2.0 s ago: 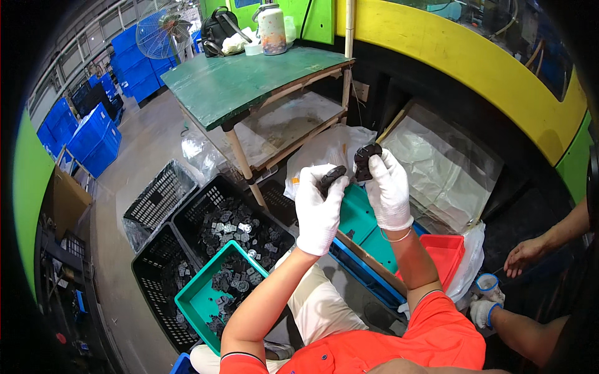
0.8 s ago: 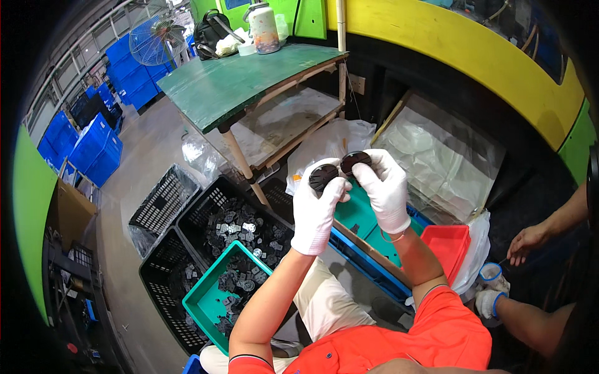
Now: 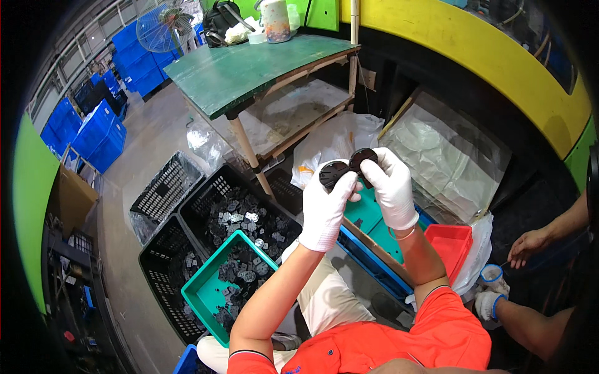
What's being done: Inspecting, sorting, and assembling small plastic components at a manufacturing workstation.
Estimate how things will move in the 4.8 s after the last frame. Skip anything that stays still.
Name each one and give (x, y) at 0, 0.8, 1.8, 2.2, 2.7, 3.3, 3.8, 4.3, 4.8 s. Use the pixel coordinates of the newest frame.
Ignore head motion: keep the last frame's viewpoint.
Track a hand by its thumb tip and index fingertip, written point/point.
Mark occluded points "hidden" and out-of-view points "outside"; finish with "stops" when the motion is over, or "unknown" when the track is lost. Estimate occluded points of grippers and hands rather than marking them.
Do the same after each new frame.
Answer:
round black ribbed plastic part: (333, 174) (303, 267) (244, 335) (223, 265) (328, 173) (397, 153) (341, 192) (250, 261) (216, 313)
round black plastic part: (363, 163) (314, 256) (254, 327) (239, 256) (360, 159) (431, 139) (372, 183) (274, 252) (234, 296)
black plastic part with tab: hidden hidden (250, 268) (268, 220) (385, 118) (443, 97) (454, 83) hidden hidden
left hand: (351, 175)/(350, 166) (314, 266)/(316, 262) (253, 330)/(252, 326) (238, 262)/(245, 238) (360, 166)/(371, 145) (429, 149)/(433, 119) (379, 193)/(375, 166) (273, 264)/(272, 231) (220, 319)/(218, 288)
right hand: (365, 162)/(360, 157) (319, 243)/(309, 239) (262, 274)/(254, 270) (273, 224)/(269, 216) (391, 120)/(381, 110) (452, 94)/(441, 94) (469, 80)/(459, 73) (321, 190)/(304, 192) (229, 290)/(231, 292)

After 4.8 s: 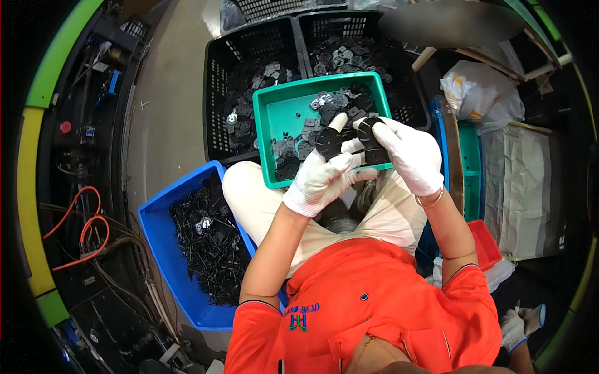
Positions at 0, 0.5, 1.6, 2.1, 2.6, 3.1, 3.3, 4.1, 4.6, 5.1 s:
round black ribbed plastic part: (328, 142) (312, 151) hidden hidden hidden hidden hidden hidden hidden hidden
round black plastic part: (372, 137) (325, 147) hidden hidden hidden hidden hidden hidden hidden hidden
black plastic disc pieces: hidden hidden hidden hidden (338, 151) (313, 130) (311, 129) (324, 136) (320, 142) (336, 123)
left hand: (346, 156)/(346, 114) (276, 142)/(322, 123) (235, 251)/(229, 240) (222, 220)/(213, 210) (329, 151)/(327, 140) (309, 137)/(312, 131) (310, 138)/(309, 129) (333, 153)/(312, 133) (327, 152)/(318, 140) (327, 154)/(314, 138)
right hand: (377, 127)/(367, 130) (330, 138)/(321, 141) (345, 171)/(340, 174) (351, 140)/(348, 132) (344, 143)/(342, 134) (325, 119)/(332, 109) (330, 118)/(337, 112) (337, 138)/(329, 130) (343, 133)/(334, 133) (337, 131)/(335, 138)

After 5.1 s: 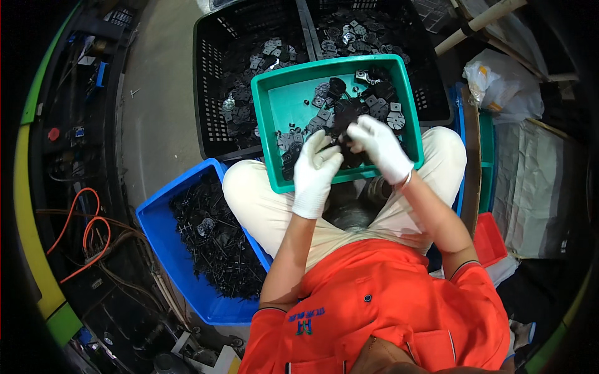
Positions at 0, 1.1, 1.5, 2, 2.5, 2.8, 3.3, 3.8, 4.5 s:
small stack of black plastic discs: hidden (320, 103) (331, 112) (330, 109) (295, 129) (297, 139) (384, 143) (414, 139) (402, 149)
left hand: (337, 154)/(322, 132) (322, 114)/(319, 93) (347, 126)/(331, 98) (337, 116)/(328, 108) (298, 141)/(290, 132) (298, 146)/(284, 135) (393, 166)/(389, 140) (410, 158)/(411, 150) (399, 162)/(393, 155)
right hand: (349, 127)/(346, 133) (344, 97)/(343, 94) (346, 111)/(343, 104) (350, 124)/(353, 119) (237, 202)/(232, 180) (230, 251)/(225, 239) (394, 148)/(388, 136) (425, 149)/(423, 140) (414, 157)/(414, 144)

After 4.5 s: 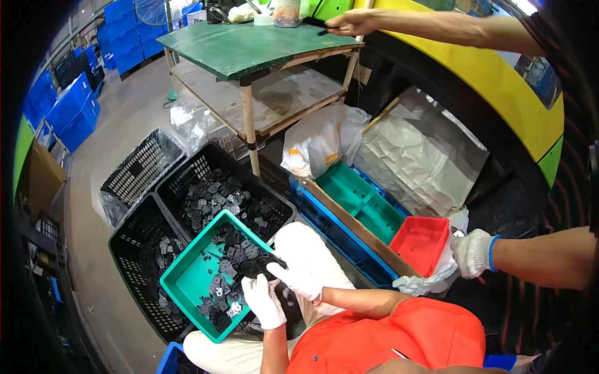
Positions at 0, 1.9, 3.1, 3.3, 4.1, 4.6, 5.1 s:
small stack of black plastic discs: (259, 267) (300, 253) (300, 257) (294, 260) (270, 270) (277, 267) (285, 264)
left hand: (261, 276)/(256, 275) (299, 263)/(284, 245) (306, 259)/(293, 249) (302, 259)/(291, 249) (282, 268)/(270, 256) (284, 270)/(276, 253) (288, 269)/(284, 257)
right hand: (268, 266)/(269, 256) (311, 262)/(307, 242) (322, 247)/(308, 248) (315, 249)/(309, 250) (291, 243)/(287, 244) (291, 249)/(286, 243) (293, 258)/(290, 258)

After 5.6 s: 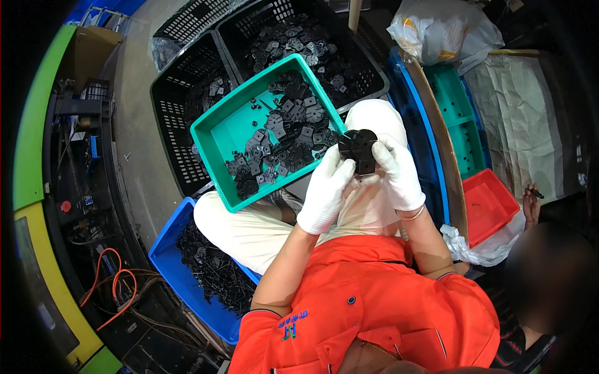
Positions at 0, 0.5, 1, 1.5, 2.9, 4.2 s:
small stack of black plastic discs: (358, 150) (358, 151) (351, 152) (329, 153) (202, 107) hidden
left hand: (350, 163)/(356, 144) (349, 162)/(354, 142) (345, 162)/(350, 143) (335, 167)/(330, 144) (209, 112)/(204, 102) (272, 108)/(275, 103)
right hand: (374, 145)/(364, 149) (376, 145)/(366, 142) (366, 146)/(357, 141) (341, 152)/(338, 144) (323, 159)/(319, 157) (324, 164)/(318, 161)

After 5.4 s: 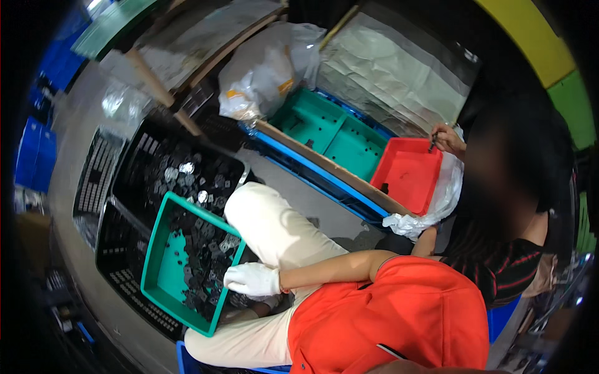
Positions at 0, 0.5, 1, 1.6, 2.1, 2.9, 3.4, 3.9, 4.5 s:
left hand: outside (199, 287)/(196, 284) (219, 270)/(210, 259) (219, 274)/(207, 265) (203, 279)/(191, 271) (189, 357)/(183, 357) (176, 326)/(165, 324) (186, 279)/(184, 275) (211, 280)/(209, 275)
right hand: (229, 285)/(230, 284) (223, 224)/(215, 222) (218, 236)/(213, 235) (222, 227)/(215, 229) (209, 268)/(207, 264) (203, 270)/(204, 264) stops

